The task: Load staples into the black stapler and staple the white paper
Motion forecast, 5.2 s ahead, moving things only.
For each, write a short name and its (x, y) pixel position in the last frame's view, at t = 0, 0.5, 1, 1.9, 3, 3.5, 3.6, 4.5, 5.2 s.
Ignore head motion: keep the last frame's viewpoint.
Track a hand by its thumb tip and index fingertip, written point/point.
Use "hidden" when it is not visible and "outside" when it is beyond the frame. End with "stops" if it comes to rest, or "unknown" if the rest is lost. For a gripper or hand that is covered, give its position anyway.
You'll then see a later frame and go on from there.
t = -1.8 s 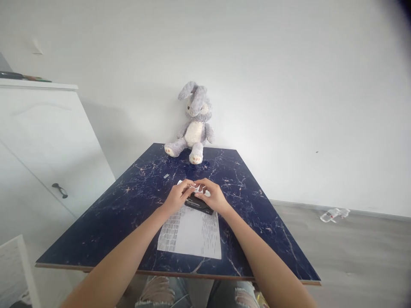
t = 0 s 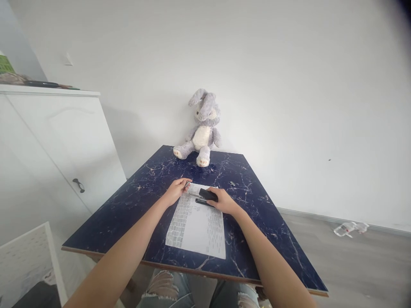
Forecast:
black stapler: (207, 198) (208, 198) (208, 196) (208, 196) (233, 187) (207, 195) (201, 196) (228, 196) (225, 202)
white printed paper: (197, 222) (197, 222) (197, 222) (197, 222) (197, 222) (197, 222) (197, 222) (201, 215) (193, 209)
left hand: (190, 180)/(192, 182) (194, 189)/(195, 189) (193, 186)/(194, 186) (197, 195)/(199, 195) (200, 196)/(200, 196) (192, 188)/(196, 189) (190, 187)/(195, 188) (204, 201)/(206, 194) (203, 199)/(206, 194)
right hand: (208, 201)/(205, 195) (209, 201)/(206, 194) (209, 201)/(206, 194) (210, 200)/(206, 193) (231, 182)/(232, 180) (205, 194)/(207, 192) (199, 197)/(201, 194) (224, 198)/(224, 195) (223, 208)/(221, 203)

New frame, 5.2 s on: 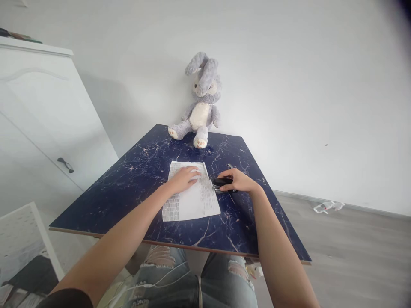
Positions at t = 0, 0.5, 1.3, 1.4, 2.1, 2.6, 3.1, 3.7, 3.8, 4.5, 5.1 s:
black stapler: (223, 184) (221, 189) (223, 192) (223, 192) (217, 193) (219, 177) (224, 184) (230, 184) (228, 184) (204, 180) (184, 178)
white printed paper: (190, 191) (188, 187) (187, 186) (187, 186) (188, 187) (192, 193) (215, 199) (216, 194) (214, 194) (144, 187) (167, 193)
left hand: (199, 180)/(203, 176) (202, 186)/(207, 182) (198, 192)/(206, 189) (198, 192)/(206, 189) (199, 192)/(206, 188) (204, 196)/(206, 196) (187, 165)/(175, 173) (157, 156)/(152, 164) (157, 156)/(151, 164) (152, 173)/(152, 174) (166, 171)/(160, 175)
right hand: (220, 189)/(218, 185) (219, 200)/(214, 193) (213, 182)/(211, 187) (211, 174)/(212, 185) (208, 178)/(211, 187) (214, 177)/(219, 176) (221, 186)/(222, 179) (222, 169)/(222, 163) (220, 169)/(219, 163) (166, 158)/(162, 154) (177, 179)/(175, 173)

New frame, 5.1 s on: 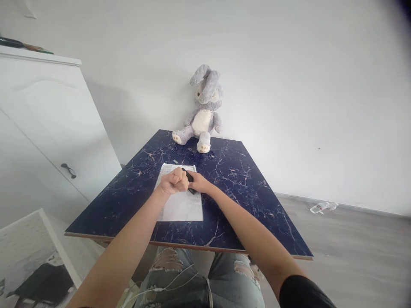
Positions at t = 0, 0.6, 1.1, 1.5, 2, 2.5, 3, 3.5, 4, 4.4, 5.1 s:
black stapler: (190, 181) (214, 183) (214, 183) (213, 184) (202, 175) (209, 181) (209, 183) (210, 183) (207, 182) stops
white printed paper: (179, 196) (208, 197) stops
small silver staple strip: hidden (178, 161) (178, 161) (178, 161) (178, 161) (178, 161) (178, 161) (179, 164) (179, 166) (179, 167) (188, 164)
left hand: (179, 175)/(171, 179) (202, 183)/(204, 176) (191, 162)/(197, 166) (195, 164)/(199, 169) (198, 166)/(197, 166) (191, 161)/(191, 156) (207, 175)/(203, 170) (179, 169)/(182, 162) (179, 169)/(182, 168) (179, 168)/(181, 166) (189, 168)/(191, 164)
right hand: (186, 183)/(183, 177) (226, 185)/(217, 176) (228, 184)/(217, 176) (224, 189)/(214, 177) (209, 180)/(198, 175) (210, 183)/(208, 176) (212, 177)/(208, 176) (238, 171)/(240, 165) (210, 186)/(207, 174) stops

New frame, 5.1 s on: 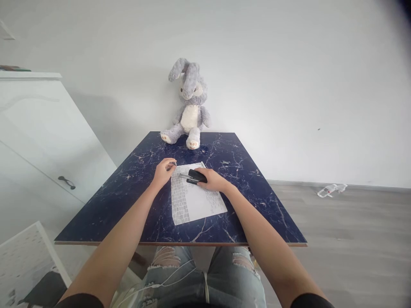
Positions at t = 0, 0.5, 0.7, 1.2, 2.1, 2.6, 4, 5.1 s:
small silver staple strip: (173, 163) (173, 164) (176, 164) (181, 169) hidden hidden hidden hidden
left hand: (175, 166)/(177, 162) (176, 163)/(177, 162) (179, 166)/(180, 163) (185, 172)/(184, 169) (187, 177)/(186, 175) (188, 177)/(187, 175) (189, 182)/(188, 178) (186, 175)/(186, 173)

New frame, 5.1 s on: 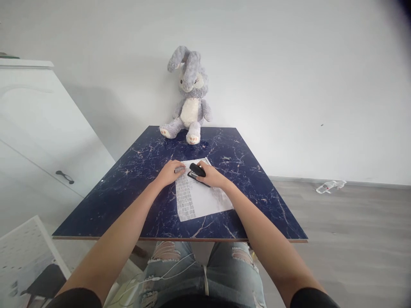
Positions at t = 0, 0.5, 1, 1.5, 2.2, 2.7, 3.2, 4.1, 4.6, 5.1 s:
black stapler: (198, 174) (201, 177) (216, 161) (217, 175) (215, 184) (214, 184) (211, 187) (202, 194) stops
white printed paper: (200, 190) (199, 193) (198, 189) (185, 193) (180, 189) stops
left hand: (186, 170)/(187, 168) (184, 171)/(189, 170) (183, 171)/(188, 164) (198, 180)/(205, 176) (198, 179)/(201, 181) (195, 174)/(199, 174) (199, 191)/(207, 183) (199, 189)/(207, 181) (197, 188)/(205, 185) (198, 187)/(206, 179)
right hand: (198, 178)/(197, 170) (201, 181)/(197, 173) (216, 163)/(217, 161) (216, 177)/(215, 175) (217, 188)/(217, 187) (213, 189)/(215, 187) (211, 194)/(211, 191) (189, 180)/(192, 189) (195, 183)/(193, 184) (195, 189)/(193, 191)

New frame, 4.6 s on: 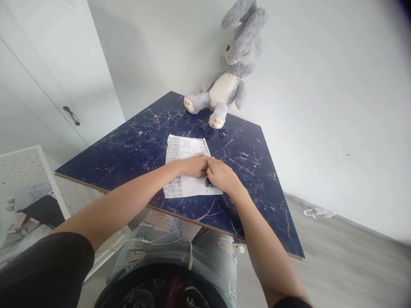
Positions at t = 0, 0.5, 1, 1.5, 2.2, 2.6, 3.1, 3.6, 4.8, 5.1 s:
black stapler: (211, 182) (219, 183) (231, 155) (214, 160) (241, 181) (221, 173) (188, 159) (201, 163) (225, 173) (225, 175)
white printed paper: (191, 167) (191, 167) (192, 170) (195, 174) (221, 185) (201, 180) (169, 170) (182, 174) (207, 181) (207, 181)
left hand: (209, 172)/(218, 173) (211, 173)/(221, 167) (209, 167)/(220, 159) (184, 140)/(187, 145) (179, 136)/(183, 140) (166, 127)/(167, 128) (144, 111)/(138, 119) (185, 136)/(185, 138) (205, 151)/(209, 151) (206, 146)/(209, 148)
right hand: (211, 167)/(207, 168) (213, 174)/(209, 175) (228, 159)/(233, 160) (216, 166)/(217, 165) (240, 150)/(239, 145) (210, 145)/(212, 139) (182, 131)/(174, 124) (200, 166)/(192, 150) (236, 183)/(222, 166) (238, 185)/(223, 167)

